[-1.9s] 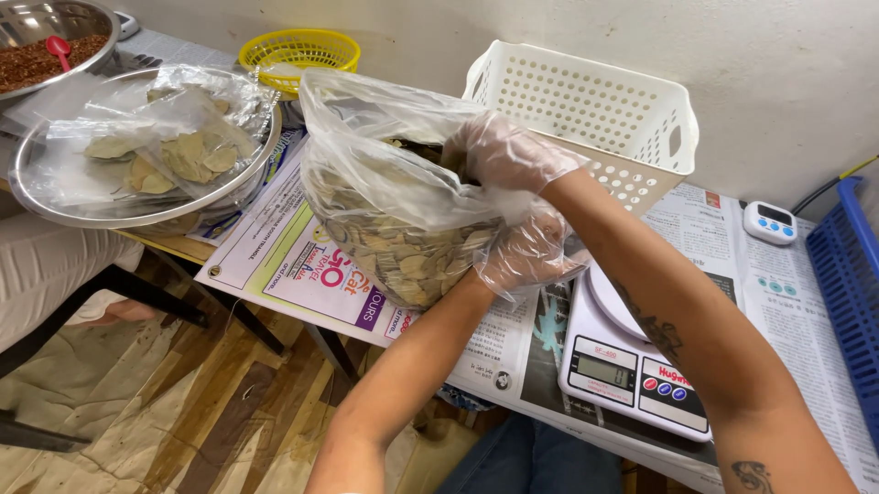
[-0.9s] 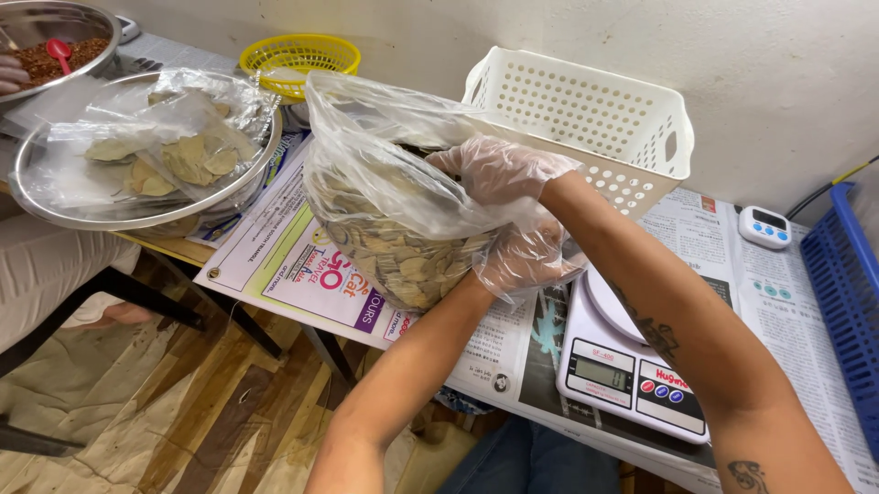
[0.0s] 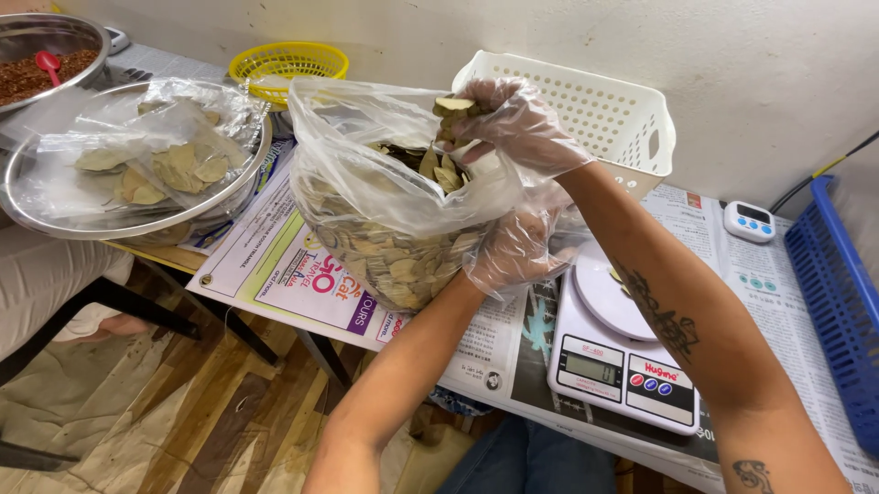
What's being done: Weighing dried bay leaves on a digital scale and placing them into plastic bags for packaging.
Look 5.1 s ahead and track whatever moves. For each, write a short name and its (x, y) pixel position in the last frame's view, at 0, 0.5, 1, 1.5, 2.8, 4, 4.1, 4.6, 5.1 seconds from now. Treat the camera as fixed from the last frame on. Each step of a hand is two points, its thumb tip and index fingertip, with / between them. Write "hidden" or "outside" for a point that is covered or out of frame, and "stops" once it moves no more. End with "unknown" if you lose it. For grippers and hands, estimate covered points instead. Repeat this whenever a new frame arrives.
small clear plastic bag: hidden (583, 228) (588, 231) (587, 234) (599, 234) (654, 219) (657, 220) (676, 223) (666, 227)
handful of dried bay leaves: (453, 113) (675, 199) (637, 274) (627, 280) (655, 281) stops
left hand: (571, 250)/(540, 248) (578, 248)/(581, 187) (588, 246)/(582, 187) (590, 254)/(587, 190) (597, 258)/(599, 188) (609, 226)/(667, 178) (611, 224)/(666, 176) (633, 245)/(682, 183) (640, 262)/(688, 186)
right hand: (453, 128)/(448, 119) (682, 221)/(673, 199) (655, 280)/(646, 260) (622, 299)/(608, 245) (700, 256)/(681, 238) (680, 233)/(680, 215) (688, 222)/(676, 211) (676, 232)/(687, 229) (694, 227)/(695, 239)

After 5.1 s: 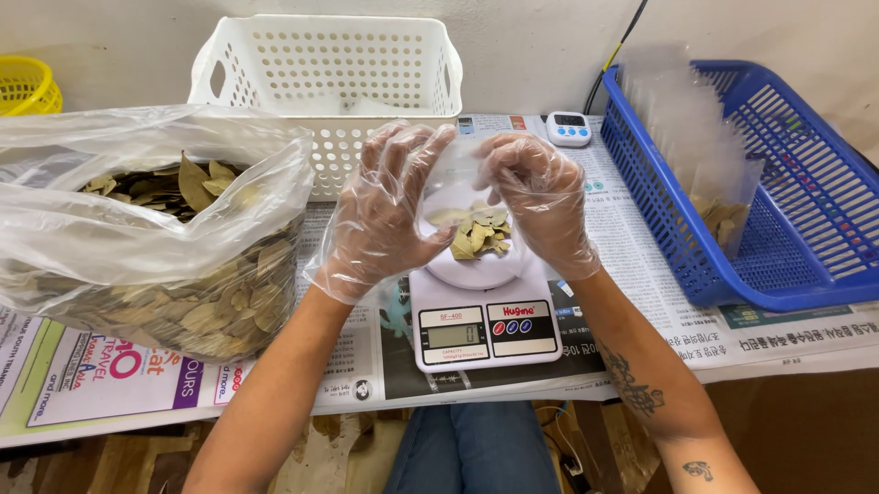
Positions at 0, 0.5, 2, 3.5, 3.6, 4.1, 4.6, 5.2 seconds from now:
small clear plastic bag: (457, 176) (463, 164) (421, 193) (410, 197) stops
left hand: (455, 217)/(455, 128) (436, 203)/(446, 122) (418, 237)/(401, 171) (409, 222)/(397, 133) (411, 222)/(398, 130) (407, 233)/(409, 139) (411, 223)/(397, 133) (410, 221)/(403, 131)
right hand: (481, 168)/(487, 181) (481, 160)/(490, 164) (468, 229)/(458, 193) (495, 266)/(443, 222) (489, 249)/(441, 236) (510, 232)/(471, 195) (481, 245)/(443, 224) (461, 251)/(473, 193)

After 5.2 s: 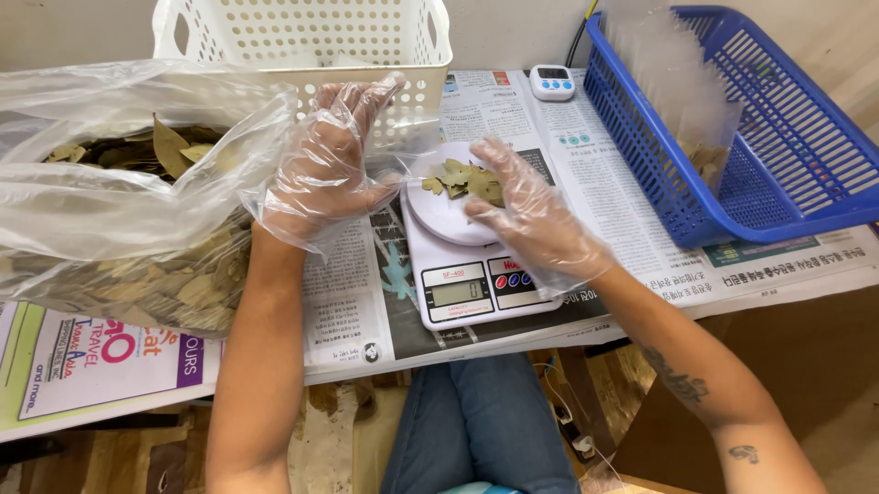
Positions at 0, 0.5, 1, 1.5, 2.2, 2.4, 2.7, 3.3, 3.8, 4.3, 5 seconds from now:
small clear plastic bag: (408, 151) (410, 151) (414, 157) (414, 157) (423, 150) (430, 147) (442, 146) (434, 143) (454, 149) (464, 178) (447, 164)
handful of dried bay leaves: (464, 182) (463, 186) (465, 187) (471, 193) (509, 122) (501, 119) (469, 136) (431, 157) (447, 166) (456, 185) (439, 169)
left hand: (408, 178)/(396, 79) (398, 176)/(381, 88) (403, 182)/(397, 104) (405, 204)/(379, 143) (431, 202)/(414, 104) (436, 193)/(412, 93) (435, 176)/(424, 88) (435, 180)/(414, 94) (445, 197)/(438, 96) (457, 210)/(470, 107) (450, 191)/(434, 100)
right hand: (463, 203)/(469, 145) (448, 193)/(445, 174) (471, 214)/(445, 189) (484, 203)/(446, 189) (504, 132)/(503, 122) (499, 133)/(500, 124) (471, 152)/(487, 139) (491, 120)/(472, 117) (469, 147)/(471, 127) (565, 256)/(548, 205) (550, 226)/(543, 210)

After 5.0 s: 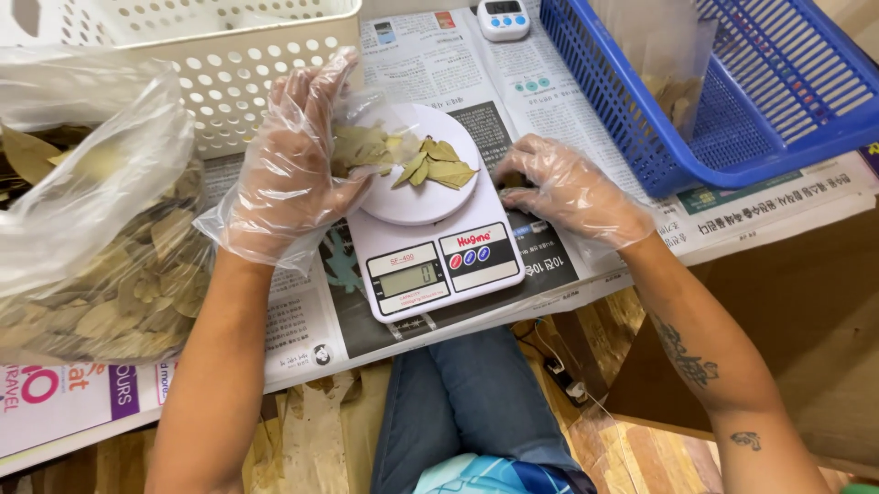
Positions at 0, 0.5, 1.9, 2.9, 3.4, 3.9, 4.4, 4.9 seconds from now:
small clear plastic bag: (371, 140) (353, 129) (330, 111) (345, 129) (350, 131) (349, 137) (354, 143) (354, 135)
handful of dried bay leaves: (363, 147) (348, 139) (325, 123) (341, 140) (347, 144) stops
small bunch of dried bay leaves: (437, 165) (419, 163) (405, 160) (424, 178) (410, 173) (433, 146) (458, 114) (397, 97)
left hand: (380, 171)/(341, 64) (369, 167)/(332, 43) (346, 142)/(279, 37) (360, 163)/(328, 49) (366, 163)/(336, 43) (362, 168)/(337, 50) (369, 176)/(341, 51) (386, 166)/(336, 58)
right hand: (502, 196)/(494, 178) (415, 161)/(413, 137) (388, 212)/(378, 167) (418, 227)/(390, 167) (417, 242)/(379, 182) (430, 220)/(391, 219) (454, 123)/(440, 101) (375, 104)/(370, 81)

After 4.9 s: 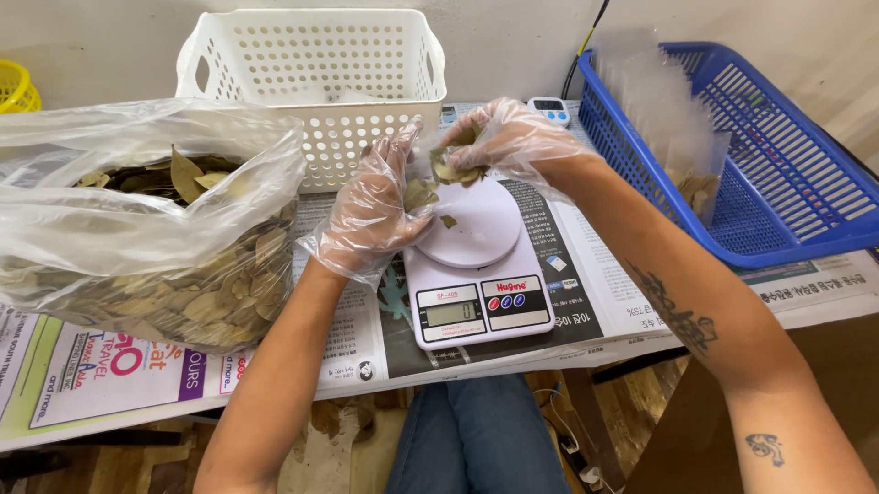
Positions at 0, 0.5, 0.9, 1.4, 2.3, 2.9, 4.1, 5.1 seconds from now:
small clear plastic bag: (423, 185) (428, 169) (430, 172) (428, 167) (434, 178) (447, 179) (448, 174) (462, 189)
handful of dried bay leaves: (419, 195) (424, 182) (426, 186) (424, 176) (433, 186) (441, 189) (445, 180) (466, 200)
small bunch of dried bay leaves: (457, 161) (436, 159) (441, 177) (439, 168) (448, 182) (455, 186) (448, 165) (445, 177)
left hand: (445, 212)/(421, 127) (435, 204)/(416, 118) (436, 208)/(417, 120) (429, 195)/(416, 114) (435, 212)/(427, 123) (445, 215)/(441, 121) (480, 217)/(436, 108) (467, 197)/(444, 136)
right hand: (448, 163)/(445, 146) (457, 151)/(438, 129) (455, 152)/(444, 141) (466, 123)/(478, 122) (488, 253)/(476, 253) (478, 172)/(482, 162) (458, 175)/(463, 156) (461, 184)/(450, 167)

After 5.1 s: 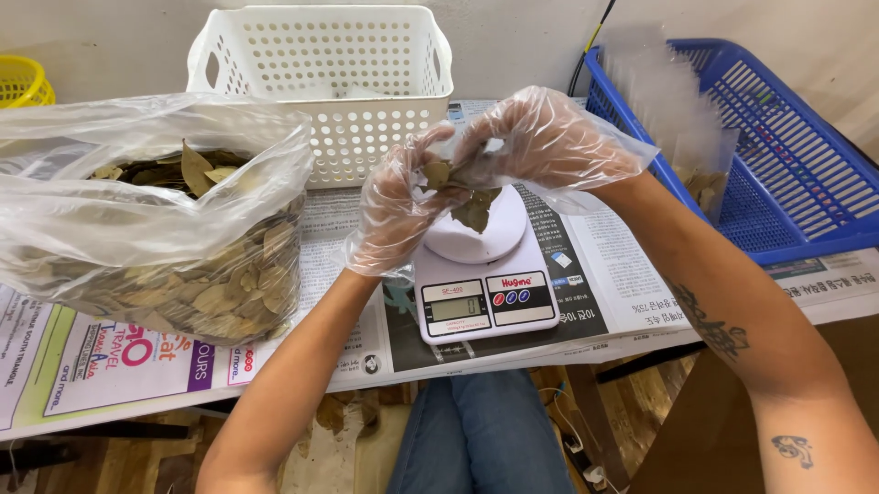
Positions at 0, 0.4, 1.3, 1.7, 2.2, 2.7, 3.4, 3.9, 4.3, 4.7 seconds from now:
small clear plastic bag: (463, 185) (461, 177) (460, 186) (457, 181) (459, 184) (457, 188) (454, 182) (456, 188) (449, 166) (426, 146)
handful of dried bay leaves: (467, 196) (465, 188) (464, 197) (460, 190) (464, 198) (461, 202) (454, 190) (458, 200) (451, 170) (429, 149)
small bunch of dried bay leaves: (446, 173) (447, 163) (446, 172) (450, 150) (456, 145) (449, 155) (483, 99) (466, 138) (487, 61) (491, 189)
left hand: (468, 193)/(445, 133) (462, 193)/(445, 134) (456, 185)/(439, 123) (454, 190)/(440, 136) (459, 199)/(442, 142) (475, 185)/(446, 136) (451, 185)/(435, 133) (456, 188)/(448, 149) (434, 162)/(434, 145) (401, 130)/(398, 119)
right hand: (461, 180)/(450, 162) (473, 167)/(459, 158) (467, 170)/(456, 162) (471, 139)/(466, 138) (470, 149)/(449, 136) (468, 154)/(460, 146) (482, 111)/(491, 105) (481, 134)/(468, 136) (496, 59)/(486, 54) (488, 177)/(486, 173)

